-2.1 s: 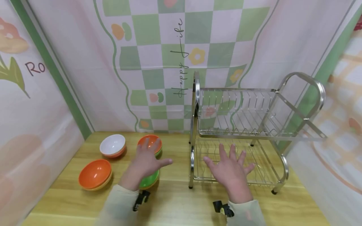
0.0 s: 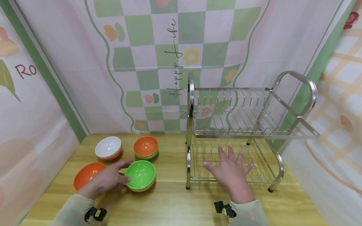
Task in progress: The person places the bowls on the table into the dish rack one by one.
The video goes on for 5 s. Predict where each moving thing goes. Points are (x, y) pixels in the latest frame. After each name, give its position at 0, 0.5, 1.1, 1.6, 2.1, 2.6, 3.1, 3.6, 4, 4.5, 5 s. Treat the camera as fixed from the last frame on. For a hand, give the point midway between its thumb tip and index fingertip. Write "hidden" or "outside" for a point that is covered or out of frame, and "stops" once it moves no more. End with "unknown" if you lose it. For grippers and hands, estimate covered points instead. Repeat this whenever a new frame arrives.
green plastic bowl: (140, 175) (140, 174) (140, 175) (140, 174) (140, 173) (139, 171) (137, 168) (139, 167) (142, 168) (151, 170) (159, 170)
left hand: (139, 170) (139, 171) (138, 171) (137, 171) (136, 169) (135, 165) (133, 163) (135, 161) (138, 162) (147, 162) (154, 161)

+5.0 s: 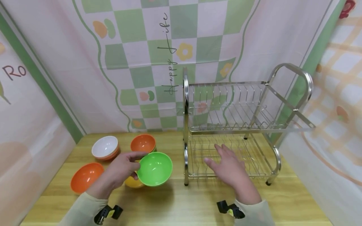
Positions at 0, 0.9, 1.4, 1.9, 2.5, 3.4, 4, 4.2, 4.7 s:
green plastic bowl: (155, 169) (166, 169) (170, 170) (175, 171) (177, 171) (179, 168) (183, 165) (187, 163) (207, 158)
left hand: (151, 160) (162, 160) (166, 161) (170, 162) (171, 162) (174, 159) (176, 154) (173, 148) (181, 148)
right hand: (218, 150) (216, 157) (204, 163) (199, 166) (197, 168) (197, 166) (202, 164) (206, 162) (226, 158)

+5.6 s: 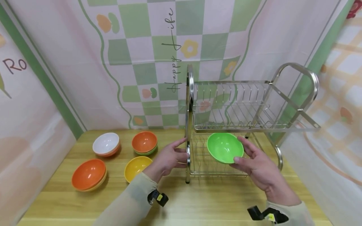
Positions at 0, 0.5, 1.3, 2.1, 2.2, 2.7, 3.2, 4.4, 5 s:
green plastic bowl: (225, 148) (223, 139) (214, 136) (200, 135) (200, 135) (202, 134) (203, 133) (207, 132) (203, 132)
right hand: (244, 148) (241, 139) (226, 132) (213, 133) (213, 133) (216, 130) (214, 128) (225, 126) (219, 128)

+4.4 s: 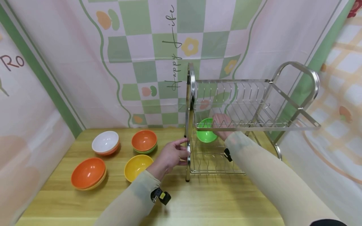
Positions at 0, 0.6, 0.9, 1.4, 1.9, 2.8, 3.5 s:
right hand: (225, 125) (219, 127) (220, 128) (222, 126) (225, 126) (218, 123) (209, 125)

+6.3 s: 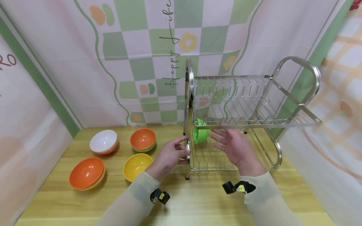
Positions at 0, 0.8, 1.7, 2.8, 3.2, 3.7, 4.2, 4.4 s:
left hand: (197, 144) (194, 142) (130, 132) (118, 145) (123, 149) (131, 159) (133, 162) (133, 164)
right hand: (228, 124) (207, 134) (197, 140) (194, 143) stops

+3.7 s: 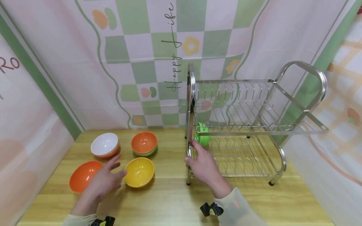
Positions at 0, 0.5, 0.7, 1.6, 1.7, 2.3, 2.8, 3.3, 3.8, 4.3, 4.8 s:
yellow plastic bowl: (139, 172) (139, 172) (139, 172) (139, 172) (139, 172) (140, 172) (142, 173) (143, 174) (147, 172) (151, 171) (153, 172)
left hand: (131, 162) (133, 166) (134, 168) (135, 169) (136, 169) (137, 169) (139, 171) (140, 171) (144, 169) (147, 168) (149, 169)

